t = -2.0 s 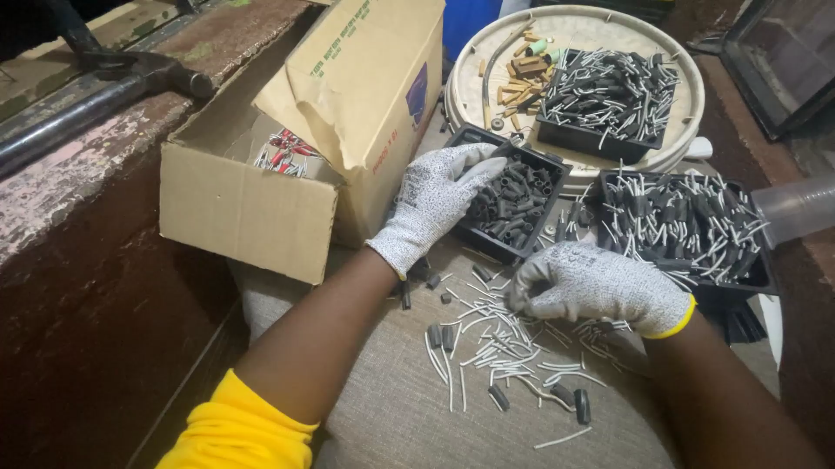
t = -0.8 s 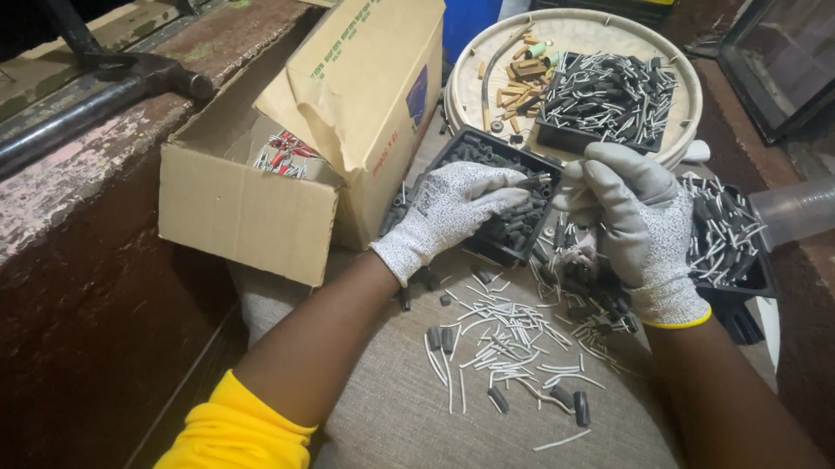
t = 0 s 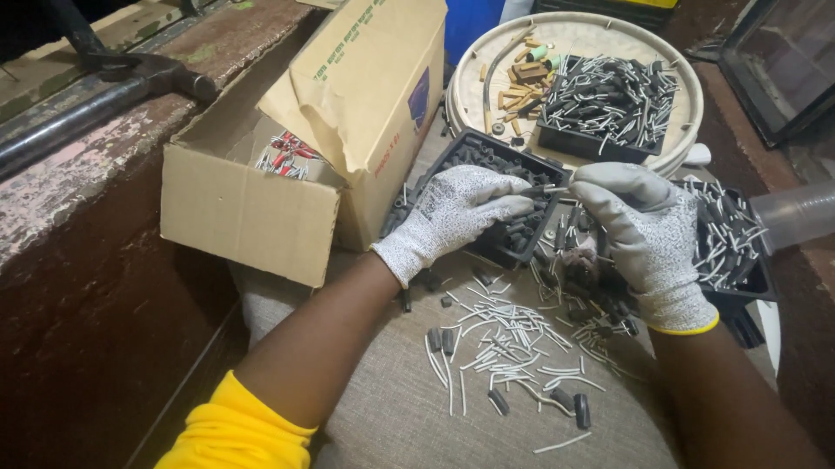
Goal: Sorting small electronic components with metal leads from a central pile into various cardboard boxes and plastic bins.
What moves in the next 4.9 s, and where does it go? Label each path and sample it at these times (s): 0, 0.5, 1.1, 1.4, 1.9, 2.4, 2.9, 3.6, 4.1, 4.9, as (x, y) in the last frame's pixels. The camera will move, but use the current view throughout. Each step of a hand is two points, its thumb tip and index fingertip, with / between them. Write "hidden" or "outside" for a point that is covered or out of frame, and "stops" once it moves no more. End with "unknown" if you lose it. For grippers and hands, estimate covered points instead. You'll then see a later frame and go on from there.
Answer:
black tubular sleeve: (534, 191) (532, 192) (535, 196) (537, 193) (544, 188) (547, 183) (536, 174) (537, 182) hidden hidden
short white wire leads: (557, 190) (556, 191) (551, 194) (553, 192) (551, 186) (549, 181) (547, 175) (548, 179) hidden hidden
left hand: (530, 204)/(536, 197) (528, 203)/(529, 187) (530, 206)/(526, 192) (534, 204)/(532, 188) (539, 203)/(545, 176) (545, 197)/(540, 180) (534, 189)/(535, 164) (540, 194)/(536, 162) (546, 217)/(550, 186) (479, 143)/(468, 115)
right hand: (582, 185)/(583, 178) (579, 180)/(579, 181) (583, 209)/(568, 184) (565, 191)/(567, 183) (564, 185)/(566, 179) (550, 170)/(552, 167) (540, 184)/(542, 159) (541, 184)/(550, 165) (535, 199)/(548, 182) (670, 217)/(669, 213)

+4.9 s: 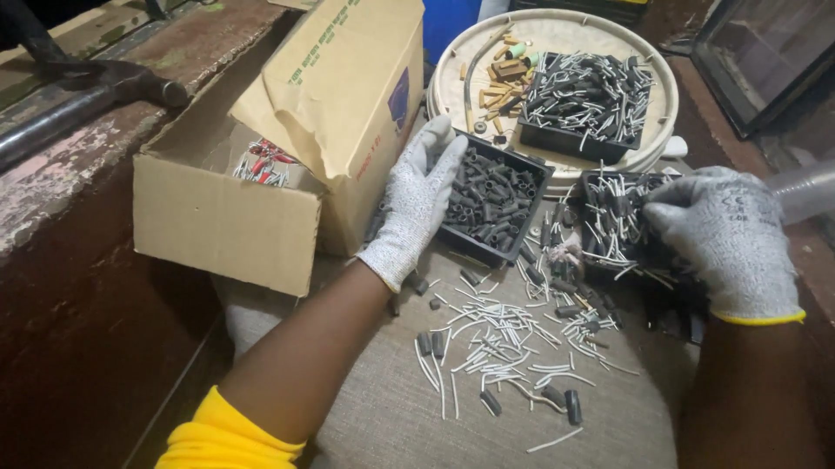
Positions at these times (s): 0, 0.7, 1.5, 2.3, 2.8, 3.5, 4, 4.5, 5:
left hand: (462, 144)/(450, 116) (434, 121)/(429, 106) (438, 121)/(432, 105) (430, 118)/(427, 105) (434, 118)/(430, 107) (441, 125)/(437, 112) (494, 183)/(470, 134) (477, 167)/(477, 147) (484, 168)/(482, 149)
right hand: (652, 211)/(651, 207) (503, 170)/(494, 160) (463, 181)/(449, 161) (438, 160)/(432, 146) (457, 186)/(440, 174) (451, 192)/(439, 176) (450, 144)/(457, 141) (469, 197)/(481, 166) (468, 326)/(467, 311)

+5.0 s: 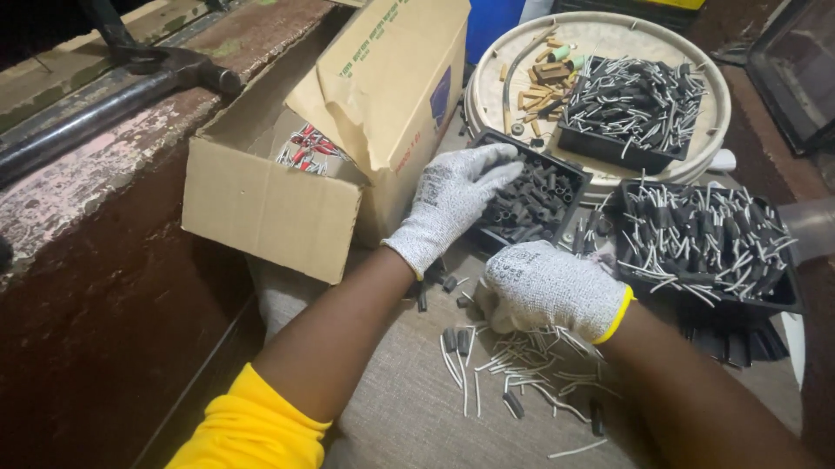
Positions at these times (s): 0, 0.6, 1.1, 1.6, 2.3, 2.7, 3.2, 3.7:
right hand: (493, 324)/(492, 310) (501, 311)/(494, 313) (547, 156)/(550, 115) (534, 165)/(534, 144) (530, 178)/(522, 164) (526, 176)/(525, 146) (529, 174)/(533, 154) (535, 150)/(539, 127)

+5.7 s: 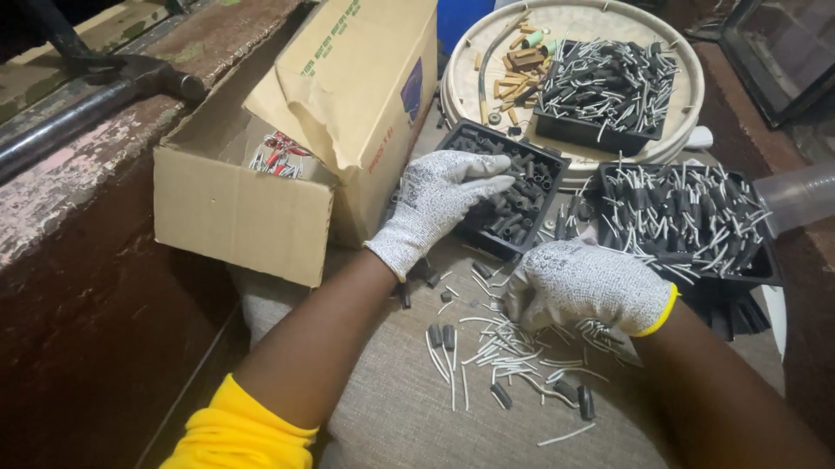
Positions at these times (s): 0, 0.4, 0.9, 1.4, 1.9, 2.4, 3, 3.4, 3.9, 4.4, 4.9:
black tubular sleeve: hidden hidden hidden hidden (511, 159) (521, 173) (522, 184) hidden hidden hidden hidden
left hand: (508, 183)/(507, 160) (505, 180)/(501, 164) (510, 173)/(497, 155) (506, 170)/(501, 145) (514, 169)/(512, 147) (520, 179)/(518, 153) (519, 196)/(517, 165) (496, 153)/(480, 103) (440, 128)/(436, 110) (442, 119)/(437, 103) (449, 123)/(444, 108)
right hand: (591, 238)/(521, 286) (517, 311)/(481, 301) (471, 323)/(465, 314) (524, 233)/(521, 220) (559, 164)/(556, 152) (542, 173)/(539, 157) (529, 189)/(526, 170) (661, 163)/(665, 152) (674, 169)/(681, 164) (530, 164)/(511, 155) (514, 215)/(497, 184)

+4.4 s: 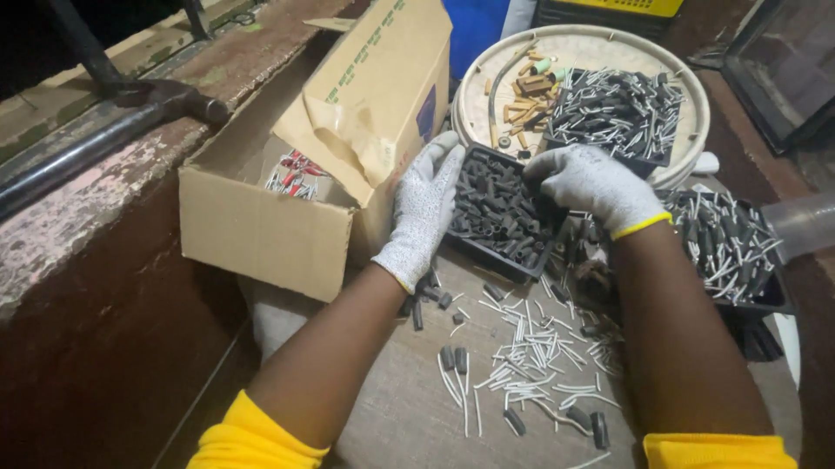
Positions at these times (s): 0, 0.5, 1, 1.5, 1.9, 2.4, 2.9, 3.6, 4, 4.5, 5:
black tubular sleeve: hidden hidden hidden hidden hidden hidden (506, 192) (494, 179) stops
short white wire leads: hidden hidden hidden hidden hidden hidden hidden hidden (494, 368) (486, 347) (480, 347)
left hand: (460, 143)/(455, 127) (468, 147)/(462, 133) (471, 151)/(466, 136) (474, 153)/(469, 139) (479, 152)/(473, 137) (527, 199)/(511, 148) (527, 212)/(524, 176) (499, 185)/(494, 166) (498, 193)/(499, 173) stops
right hand: (547, 188)/(527, 179) (532, 238)/(514, 207) (510, 192)/(508, 176) (511, 223)/(505, 202) (511, 210)/(497, 188) (502, 171)/(492, 150) (506, 211)/(503, 169) (527, 353)/(501, 336) (520, 371)/(504, 351) (508, 327)/(488, 322) (508, 359)/(482, 346)

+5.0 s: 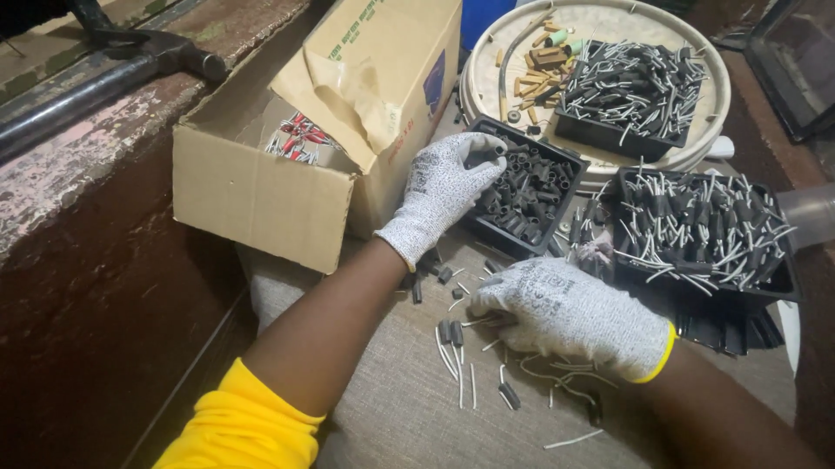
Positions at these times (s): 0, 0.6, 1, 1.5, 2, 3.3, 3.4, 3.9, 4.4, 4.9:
black tubular sleeve: (500, 151) (503, 158) (515, 172) (518, 172) (516, 170) (527, 168) (528, 171) (536, 171) (527, 157) (522, 156)
short white wire leads: (476, 322) (521, 237) (553, 175) (537, 183) (536, 174) (560, 165) (552, 171) (564, 172) (555, 157) (548, 157)
left hand: (502, 167)/(501, 144) (502, 164)/(504, 139) (516, 181)/(523, 153) (515, 183)/(526, 157) (515, 177)/(523, 153) (521, 177)/(530, 153) (523, 182)/(533, 154) (534, 182)/(540, 158) (525, 171)/(527, 142) (523, 165)/(515, 143)
right hand: (503, 335)/(478, 321) (494, 321)/(482, 315) (555, 163)/(560, 153) (541, 175)/(555, 162) (540, 177)/(556, 162) (591, 148)/(606, 133) (564, 152)/(581, 140) (587, 147)/(581, 132) (582, 173)/(580, 158) (506, 301)/(495, 276)

